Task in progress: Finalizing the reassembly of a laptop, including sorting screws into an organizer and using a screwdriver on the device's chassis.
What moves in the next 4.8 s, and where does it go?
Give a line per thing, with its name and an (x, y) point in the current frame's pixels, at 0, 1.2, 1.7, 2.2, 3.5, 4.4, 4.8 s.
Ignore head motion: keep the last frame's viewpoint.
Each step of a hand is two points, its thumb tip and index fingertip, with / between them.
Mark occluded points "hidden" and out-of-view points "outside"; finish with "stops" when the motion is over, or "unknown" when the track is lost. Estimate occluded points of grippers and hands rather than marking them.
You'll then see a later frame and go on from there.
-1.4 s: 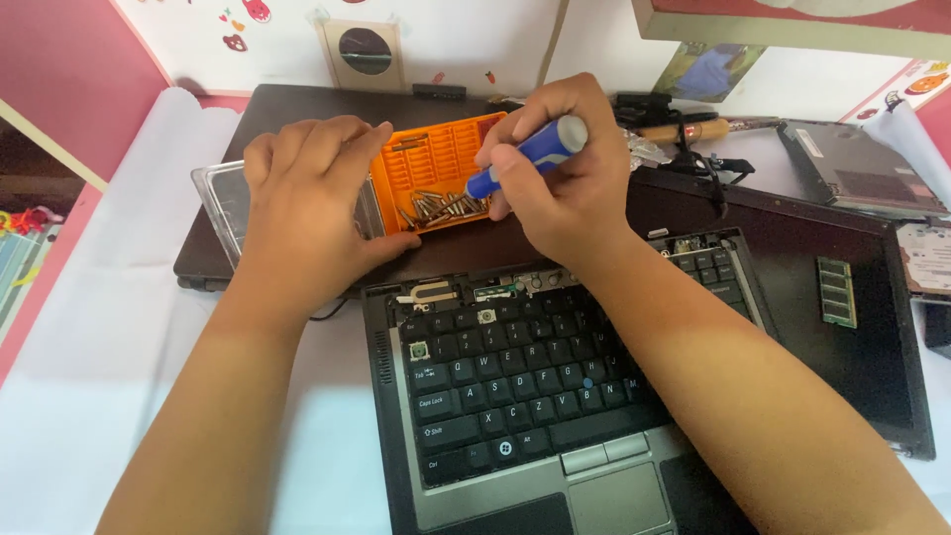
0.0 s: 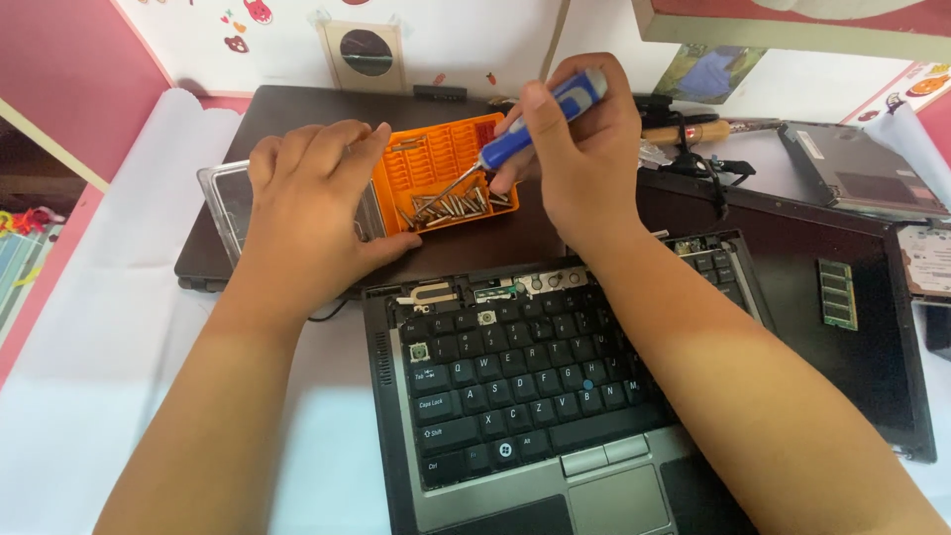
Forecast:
blue and grey screwdriver: (508, 144) (533, 125) (524, 134) (525, 134) (515, 146) (521, 137) (490, 181)
orange bit case with clear lid: (409, 181) (417, 200) (402, 200) stops
left hand: (412, 244)/(383, 132) (429, 202)/(404, 166) (424, 191)/(417, 199) (427, 203)/(424, 218) (397, 201)/(390, 224) (406, 216)/(395, 217) (377, 258)/(370, 276)
right hand: (532, 85)/(547, 93) (589, 51)/(572, 92) (581, 54)/(558, 106) (578, 56)/(552, 104) (555, 89)/(562, 88) (556, 91)/(537, 90) (502, 134)/(492, 149)

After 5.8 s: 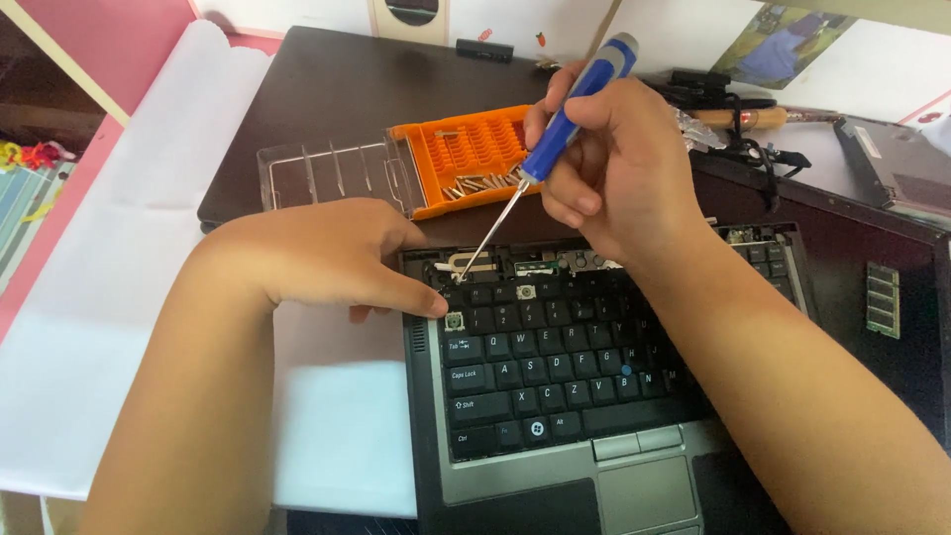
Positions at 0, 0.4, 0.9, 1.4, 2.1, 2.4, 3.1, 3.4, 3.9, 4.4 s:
blue and grey screwdriver: (547, 153) (545, 154) (536, 159) (534, 159) (528, 159) (528, 159) (534, 155) (536, 151) (496, 210) (479, 272)
left hand: (449, 306)/(407, 315) (446, 293)/(402, 311) (444, 292)/(404, 312) (444, 292)/(400, 310) (444, 291)/(400, 309) (444, 293)/(400, 307) (444, 292)/(396, 310) (442, 294)/(402, 314) (442, 295)/(399, 316) (438, 295)/(424, 299)
right hand: (581, 114)/(553, 109) (574, 108)/(553, 114) (567, 117)/(547, 119) (557, 113)/(545, 121) (540, 105)/(541, 116) (541, 104)/(539, 112) (548, 99)/(544, 98) (547, 101)/(545, 104) (456, 266)/(451, 213) (502, 326)/(418, 223)

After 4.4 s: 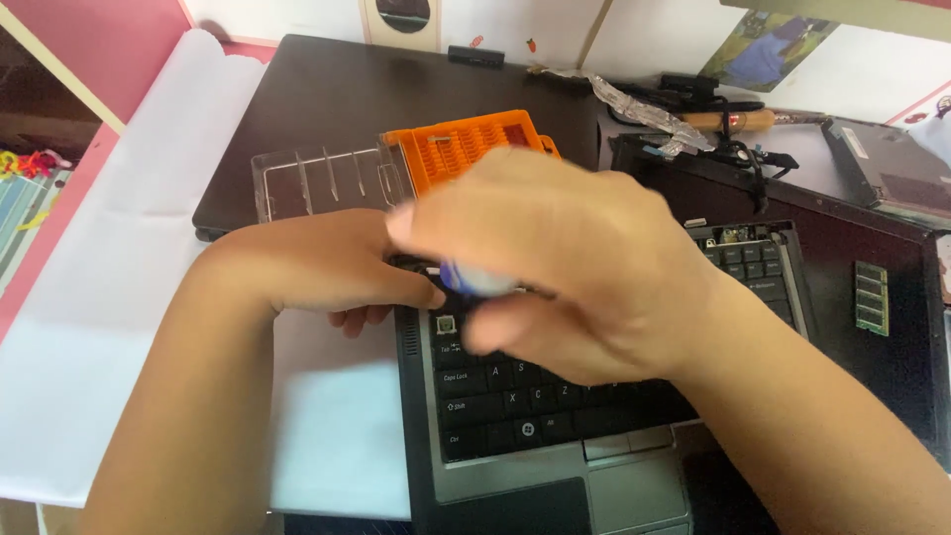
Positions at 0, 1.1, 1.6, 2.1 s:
blue and grey screwdriver: (470, 278) (472, 255) (466, 249) (460, 257)
left hand: (434, 300)/(420, 303) (436, 302)/(393, 312) (441, 300)/(400, 314) (434, 299)/(408, 317)
right hand: (492, 330)/(410, 231) (475, 283)/(495, 223) (485, 237)/(470, 215) (464, 283)/(483, 211)

